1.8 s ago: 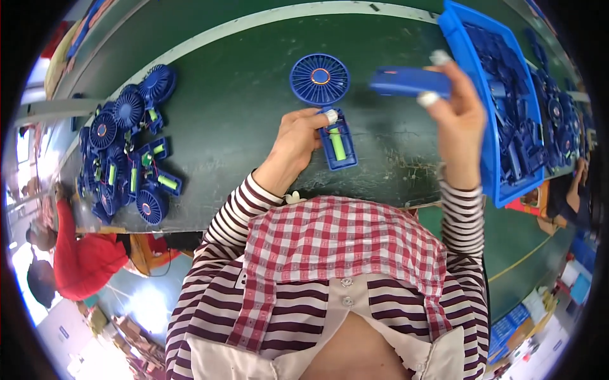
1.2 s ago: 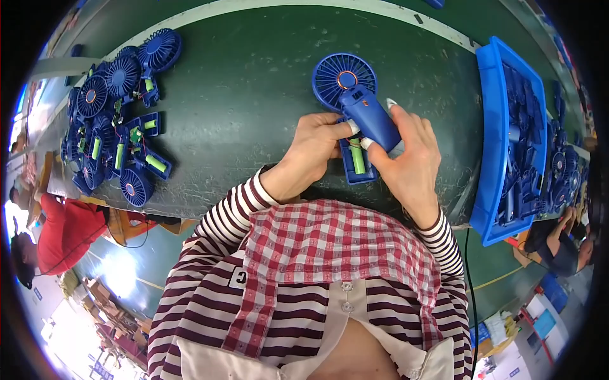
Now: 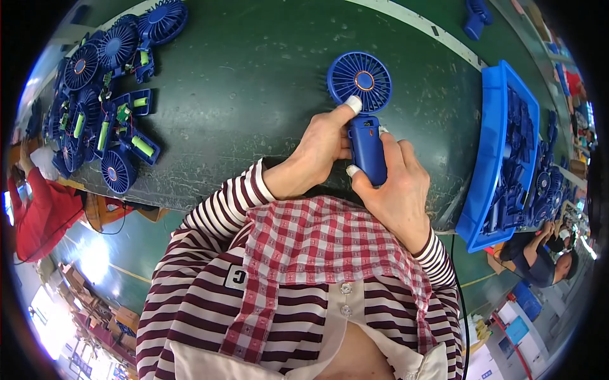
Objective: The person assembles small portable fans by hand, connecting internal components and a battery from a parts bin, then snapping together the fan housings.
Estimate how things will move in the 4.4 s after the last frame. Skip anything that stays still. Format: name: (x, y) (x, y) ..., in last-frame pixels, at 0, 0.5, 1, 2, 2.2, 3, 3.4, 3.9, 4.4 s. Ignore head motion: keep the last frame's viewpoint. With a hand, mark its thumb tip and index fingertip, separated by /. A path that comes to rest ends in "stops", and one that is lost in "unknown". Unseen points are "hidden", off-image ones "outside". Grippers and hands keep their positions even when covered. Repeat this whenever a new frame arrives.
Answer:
blue fan with open handle: (363, 113) (363, 115) (361, 113) (367, 111) (366, 111) outside outside stops
blue handle cover: (368, 149) (367, 152) (366, 148) (372, 150) (371, 149) outside outside stops
round blue fan head: (164, 21) (164, 21) (164, 21) (164, 21) (164, 21) (164, 21) (164, 21) (164, 21) (231, 35)
bunch of unfinished blue fans: (101, 55) (101, 55) (101, 55) (101, 55) (101, 55) (101, 55) (101, 55) (107, 45) (159, 55)
left hand: (356, 98)/(368, 119) (373, 118)/(374, 127) (368, 118)/(370, 124) (372, 134)/(374, 126) (372, 135)/(372, 126) outside outside (118, 14)/(106, 23) outside/(191, 11)
right hand: (362, 170)/(385, 134) (355, 174)/(383, 133) (359, 172)/(383, 146) (358, 151)/(357, 139) (356, 150)/(356, 139) (348, 110)/(350, 94) (362, 102)/(361, 87) (347, 88)/(348, 71) (236, 67)/(226, 13)

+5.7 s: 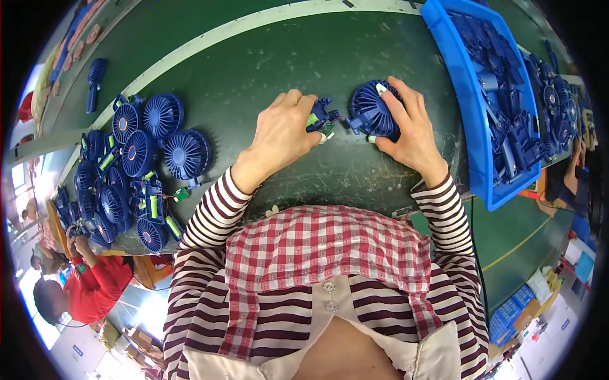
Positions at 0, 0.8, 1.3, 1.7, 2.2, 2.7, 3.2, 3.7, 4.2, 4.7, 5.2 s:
round blue fan head: (377, 108) (333, 89) (330, 66) (304, 77) (300, 73) (264, 75) (307, 96) (326, 111) (303, 91) (268, 59) (270, 69)
blue handle shell with battery and circuit board: (317, 116) (268, 124) (276, 132) (288, 148) (289, 140) (267, 144) (280, 165) (286, 172) (283, 155) (294, 127) (302, 131)
left hand: (311, 132)/(312, 100) (276, 103)/(288, 111) (288, 126)/(288, 111) (298, 132)/(305, 120) (302, 114)/(302, 120) (264, 96)/(279, 111) (289, 119)/(304, 131) (305, 132)/(315, 143) (288, 117)/(308, 128) (281, 90)/(295, 91) (277, 95)/(295, 94)
right hand: (383, 139)/(383, 91) (370, 45)/(345, 42) (343, 27)/(331, 37) (304, 35)/(300, 50) (289, 38)/(302, 54) (319, 125)/(304, 112) (310, 158)/(293, 152) (309, 167)/(301, 159) (314, 124)/(304, 117) (313, 115)/(308, 109) (315, 108)/(311, 101)

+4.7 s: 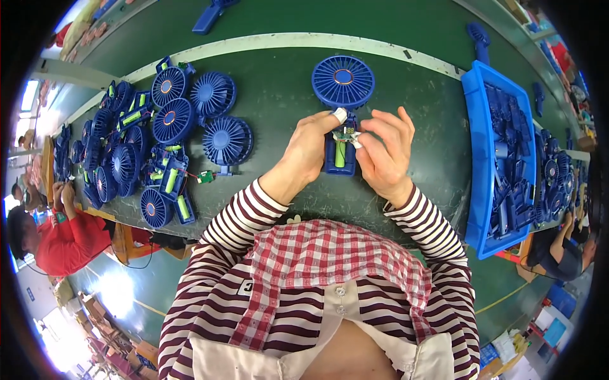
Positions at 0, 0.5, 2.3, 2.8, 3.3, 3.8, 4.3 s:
round blue fan head: (344, 82) (340, 91) (340, 102) (340, 103) (340, 105) (342, 110) (344, 113)
blue handle shell with battery and circuit board: (341, 148) (345, 154) (344, 166) (343, 167) (342, 170) (341, 173) (341, 177)
left hand: (340, 113)/(351, 117) (334, 115)/(348, 119) (335, 121)/(347, 134) (344, 140)/(346, 146) (341, 143)/(346, 146) (340, 145)/(345, 152) (342, 150)/(347, 158)
right hand: (362, 143)/(362, 137) (365, 138)/(365, 131) (364, 148)/(359, 140) (359, 153)/(355, 146) (363, 152)/(359, 146) (361, 156)/(358, 152) (360, 160)/(359, 156)

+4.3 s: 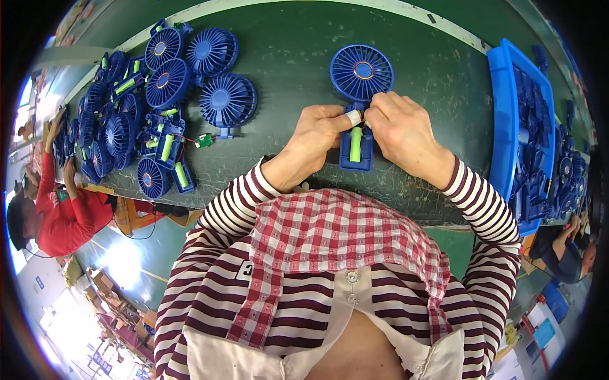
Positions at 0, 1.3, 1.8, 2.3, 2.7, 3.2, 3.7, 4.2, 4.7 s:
round blue fan head: (362, 72) (336, 42) (328, 37) (327, 38) (323, 40) (331, 40) (347, 46) (344, 48) (333, 58)
blue handle shell with battery and circuit board: (356, 142) (355, 110) (353, 106) (351, 98) (342, 111) (341, 106) (347, 111) (355, 115) (355, 126)
blue handle cover: hidden hidden hidden hidden hidden hidden (535, 224) (559, 168) (367, 103)
left hand: (358, 112)/(363, 122) (351, 83)/(353, 81) (345, 76)/(348, 73) (350, 76)/(353, 62) (339, 86)/(340, 70) (336, 75)/(343, 75) (328, 84)/(335, 87) (350, 81)/(354, 88) (342, 96)/(351, 93)
right hand: (378, 125)/(377, 121) (376, 107)/(376, 91) (366, 98)/(369, 91) (369, 88)/(382, 74) (341, 95)/(345, 76) (397, 103)/(415, 80) (528, 195)/(531, 203) (549, 159)/(560, 161) (369, 113)/(379, 85)

